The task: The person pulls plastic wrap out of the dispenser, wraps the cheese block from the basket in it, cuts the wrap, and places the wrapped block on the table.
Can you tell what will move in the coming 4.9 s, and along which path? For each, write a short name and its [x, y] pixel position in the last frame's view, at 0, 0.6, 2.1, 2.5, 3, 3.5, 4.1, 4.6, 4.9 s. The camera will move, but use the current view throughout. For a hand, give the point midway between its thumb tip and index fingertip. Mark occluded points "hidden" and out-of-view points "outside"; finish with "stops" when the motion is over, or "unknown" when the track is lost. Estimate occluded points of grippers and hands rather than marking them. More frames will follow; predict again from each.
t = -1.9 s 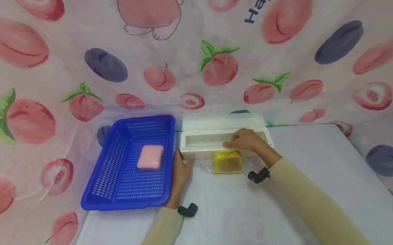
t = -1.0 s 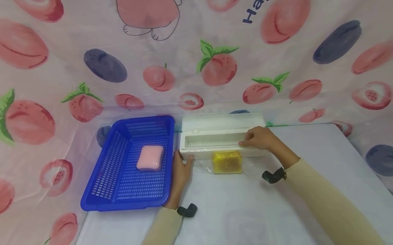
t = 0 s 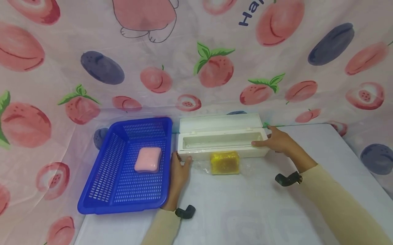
yellow cheese block: [225, 163] [225, 163] [225, 164] [225, 165] [229, 179] [231, 179] [229, 180] [231, 181] [231, 182]
clear plastic wrap sheet: [223, 165] [223, 165] [225, 164] [225, 166] [228, 179] [230, 178] [230, 179] [229, 183] [231, 187]
left hand: [185, 153] [185, 153] [199, 160] [197, 161] [202, 171] [206, 161] [203, 170] [216, 172] [222, 183]
right hand: [261, 135] [265, 139] [243, 163] [241, 164] [246, 173] [250, 162] [256, 163] [250, 163] [244, 177]

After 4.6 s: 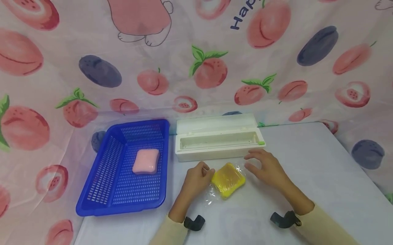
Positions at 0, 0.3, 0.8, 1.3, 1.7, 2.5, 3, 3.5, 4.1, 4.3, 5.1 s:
clear plastic wrap sheet: [226, 182] [228, 186] [230, 187] [229, 183] [228, 180] [227, 179] [228, 177] [226, 175] [229, 183] [226, 192] [223, 193]
left hand: [213, 171] [219, 182] [222, 182] [224, 189] [227, 192] [223, 180] [224, 188] [227, 190] [229, 187] [226, 184] [225, 180]
right hand: [246, 161] [241, 176] [237, 182] [237, 194] [234, 186] [233, 188] [236, 187] [236, 186] [242, 182] [240, 184] [228, 207]

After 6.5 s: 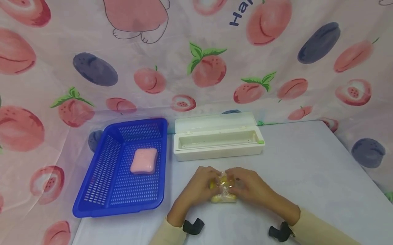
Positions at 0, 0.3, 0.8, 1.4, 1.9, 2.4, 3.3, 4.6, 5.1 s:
yellow cheese block: [223, 188] [222, 188] [222, 188] [225, 189] [224, 186] [246, 175] [290, 169] [287, 168] [282, 167]
clear plastic wrap sheet: [224, 188] [222, 188] [222, 188] [225, 188] [224, 186] [245, 175] [288, 168] [285, 168] [282, 168]
left hand: [222, 187] [222, 182] [221, 179] [224, 186] [224, 177] [237, 172] [280, 169] [278, 172] [236, 171]
right hand: [229, 186] [228, 190] [228, 192] [231, 181] [229, 177] [250, 166] [296, 162] [293, 162] [282, 147]

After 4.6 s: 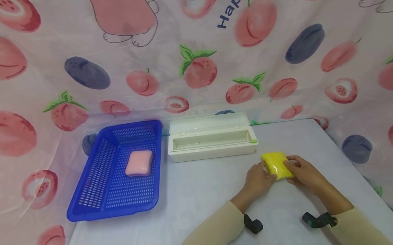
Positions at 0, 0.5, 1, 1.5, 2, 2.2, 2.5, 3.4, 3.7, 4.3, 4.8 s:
clear plastic wrap sheet: hidden hidden hidden [207, 146] [207, 145] [206, 143] [206, 140] [208, 138] [208, 138] [211, 137] [210, 134]
left hand: [271, 170] [229, 170] [189, 146] [190, 150] [189, 147] [189, 146] [188, 142] [182, 143] [182, 142] [182, 138] [178, 132]
right hand: [286, 159] [274, 145] [229, 142] [225, 146] [226, 144] [225, 143] [224, 140] [234, 135] [235, 137] [240, 133] [242, 126]

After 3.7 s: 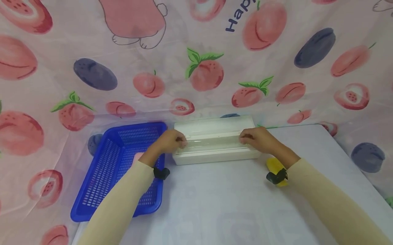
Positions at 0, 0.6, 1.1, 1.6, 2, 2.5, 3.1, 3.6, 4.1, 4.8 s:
clear plastic wrap sheet: [213, 142] [216, 140] [215, 137] [216, 134] [215, 131] [217, 135] [222, 181] [222, 202] [222, 199] [221, 199]
left hand: [186, 144] [187, 140] [183, 135] [181, 129] [176, 118] [173, 129] [183, 209] [190, 239] [196, 235] [201, 212]
right hand: [240, 141] [245, 137] [248, 130] [252, 124] [257, 117] [267, 124] [279, 191] [266, 231] [259, 233] [251, 206]

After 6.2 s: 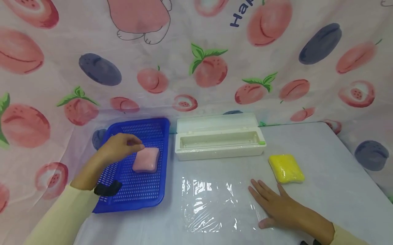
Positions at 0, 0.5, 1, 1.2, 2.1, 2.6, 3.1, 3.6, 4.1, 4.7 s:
pink cheese block: [146, 159] [146, 159] [146, 159] [145, 159] [186, 159] [224, 183] [227, 190] stops
left hand: [146, 147] [142, 150] [143, 153] [142, 153] [187, 145] [231, 170] [236, 178] [236, 179] [233, 179] [224, 183]

